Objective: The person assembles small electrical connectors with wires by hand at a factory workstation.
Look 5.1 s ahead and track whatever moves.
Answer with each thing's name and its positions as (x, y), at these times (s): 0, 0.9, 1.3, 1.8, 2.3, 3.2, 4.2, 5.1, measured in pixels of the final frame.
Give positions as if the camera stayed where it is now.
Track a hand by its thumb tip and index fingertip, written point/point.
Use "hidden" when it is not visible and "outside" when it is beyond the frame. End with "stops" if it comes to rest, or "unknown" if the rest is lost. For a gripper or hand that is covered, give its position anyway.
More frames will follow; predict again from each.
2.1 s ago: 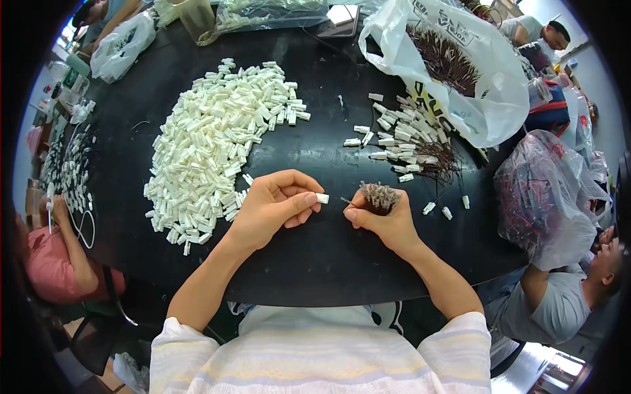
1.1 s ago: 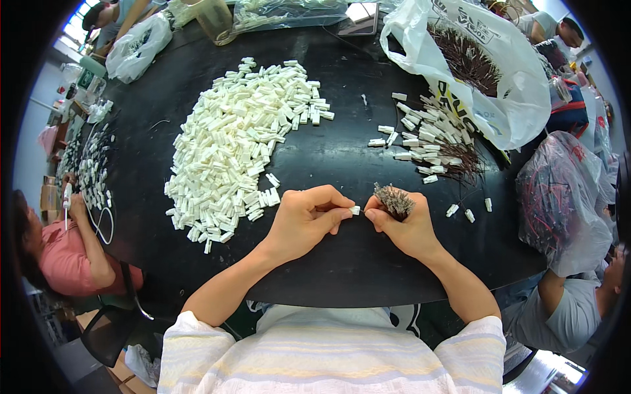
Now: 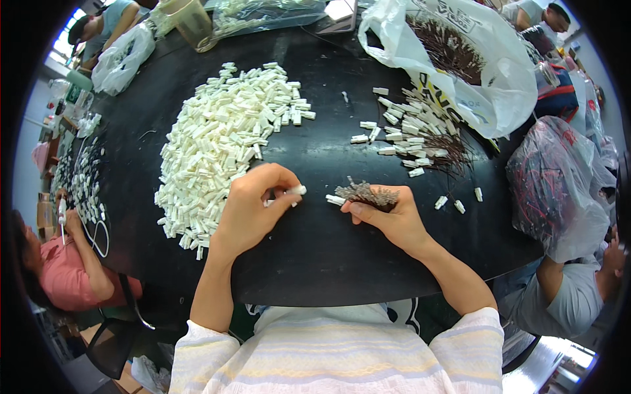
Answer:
white plastic connector: (297, 191) (334, 210) (336, 213) (338, 201) (338, 206) hidden hidden hidden
white plastic connector: hidden hidden hidden (301, 193) (319, 201) (325, 202) (335, 211) (335, 211)
left hand: (293, 198)/(292, 190) (321, 217)/(325, 205) (320, 216)/(329, 203) (293, 201)/(293, 189) (310, 210)/(309, 200) (316, 206)/(316, 203) (327, 213)/(325, 208) (297, 197)/(299, 190)

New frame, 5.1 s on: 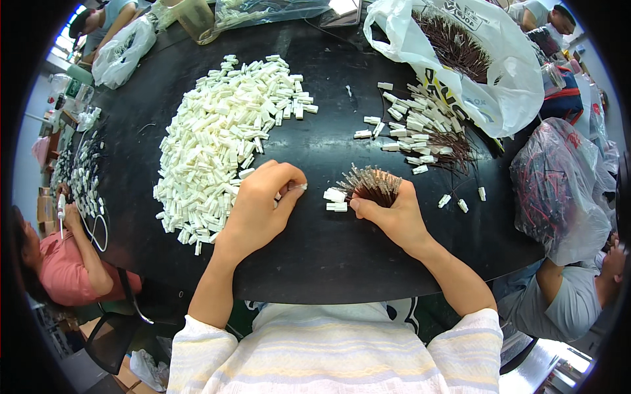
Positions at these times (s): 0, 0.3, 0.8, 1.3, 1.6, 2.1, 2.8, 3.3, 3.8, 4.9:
white plastic connector: (300, 186) (321, 195) (324, 196) (327, 192) (330, 197) (328, 196) (337, 204) hidden hidden hidden
white plastic connector: hidden hidden hidden hidden hidden hidden hidden (289, 187) (322, 192) (344, 209)
left hand: (298, 192)/(300, 185) (312, 184)/(318, 181) (316, 184)/(316, 192) (316, 181)/(314, 189) (320, 185)/(319, 195) (317, 185)/(319, 195) (321, 188)/(324, 192) (287, 190)/(290, 179) (320, 201)/(321, 187) (339, 214)/(334, 207)

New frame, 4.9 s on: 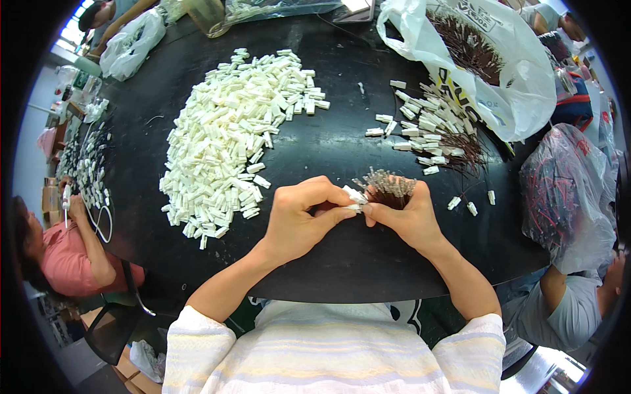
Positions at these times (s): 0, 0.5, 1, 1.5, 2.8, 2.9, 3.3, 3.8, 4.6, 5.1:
bundle of brown wires with metal terminals: (390, 188) (384, 182) (381, 193) (380, 195) (388, 191) (388, 191) (386, 193) (385, 197) (385, 187) (385, 189)
white plastic connector: hidden hidden (332, 190) (333, 192) (333, 194) (333, 195) (335, 199) (345, 204) hidden hidden
white plastic connector: hidden hidden hidden hidden hidden hidden hidden hidden (303, 157) (335, 186)
left hand: (348, 211)/(343, 204) (255, 165)/(255, 159) (323, 179)/(327, 183) (328, 179)/(327, 190) (329, 179)/(326, 194) (330, 180)/(327, 196) (334, 185)/(329, 201) (343, 190)/(338, 206) (292, 157)/(292, 152) (319, 191)/(323, 184)

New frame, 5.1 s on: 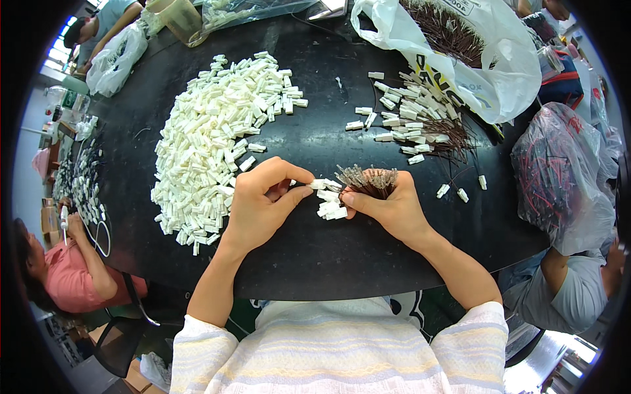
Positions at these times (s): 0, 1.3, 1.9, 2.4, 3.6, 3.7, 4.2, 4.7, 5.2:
white plastic connector: hidden hidden (312, 177) (320, 187) hidden hidden hidden hidden hidden
handful of white plastic connectors: hidden hidden hidden hidden hidden hidden (180, 127) (288, 189) (281, 183)
left hand: (303, 190)/(306, 183) (264, 174)/(272, 160) (307, 173)/(308, 163) (315, 182)/(308, 178) (231, 139)/(222, 122) (230, 137)/(222, 121) (190, 126)/(181, 117) (288, 163)/(314, 171) (306, 179)/(314, 181)
right hand: (347, 197)/(344, 195) (350, 193)/(353, 196) (343, 201)/(347, 199) (344, 201)/(345, 199) (353, 191)/(354, 192) (353, 189)/(353, 191) (357, 183)/(354, 185) (350, 192)/(349, 190) (348, 197)/(350, 191)

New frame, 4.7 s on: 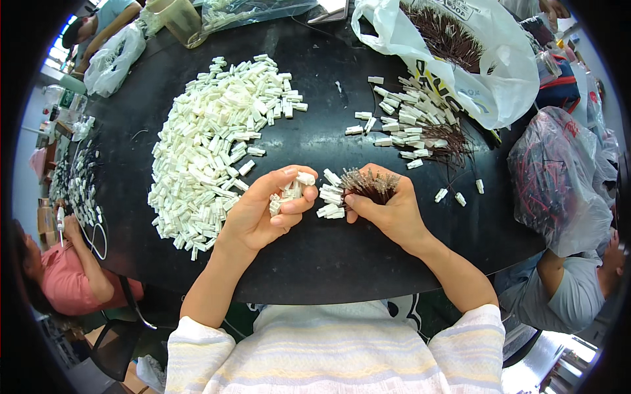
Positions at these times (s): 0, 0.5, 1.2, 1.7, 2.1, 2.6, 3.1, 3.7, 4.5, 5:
handful of white plastic connectors: (288, 193) (281, 187) (281, 188) (286, 192) (290, 192) (294, 198) (290, 198) (273, 203) (276, 195) (276, 201)
left hand: (288, 167)/(314, 175) (306, 183)/(314, 186) (307, 186)/(313, 184) (312, 191)/(318, 191) (317, 187)/(324, 189) (323, 192)/(326, 197) (293, 175)/(314, 173) (281, 171)/(300, 182) (279, 172)/(296, 164) (285, 178)/(314, 168)

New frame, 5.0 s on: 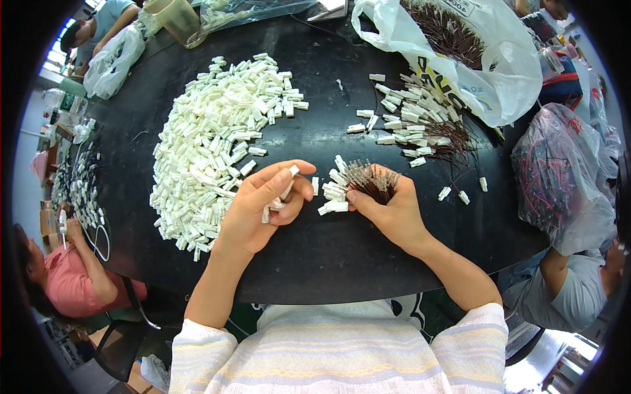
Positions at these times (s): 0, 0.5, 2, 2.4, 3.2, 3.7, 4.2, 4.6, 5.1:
handful of white plastic connectors: (277, 202) (275, 201) (284, 199) (281, 195) (283, 200) (294, 205) (280, 197) (284, 196) hidden
left hand: (286, 178)/(315, 168) (287, 171)/(304, 163) (291, 172)/(316, 166) (288, 176)/(307, 163) (314, 205)/(316, 192) (322, 212)/(329, 199) (286, 174)/(307, 169) (290, 171)/(309, 174) (308, 194)/(321, 186)
right hand: (350, 194)/(351, 189) (349, 195)/(350, 189) (347, 199)/(346, 196) (350, 195)/(347, 189) (347, 208)/(348, 201) (346, 211)/(345, 204) (350, 193)/(350, 189) (348, 197)/(349, 193) (344, 200)/(344, 197)

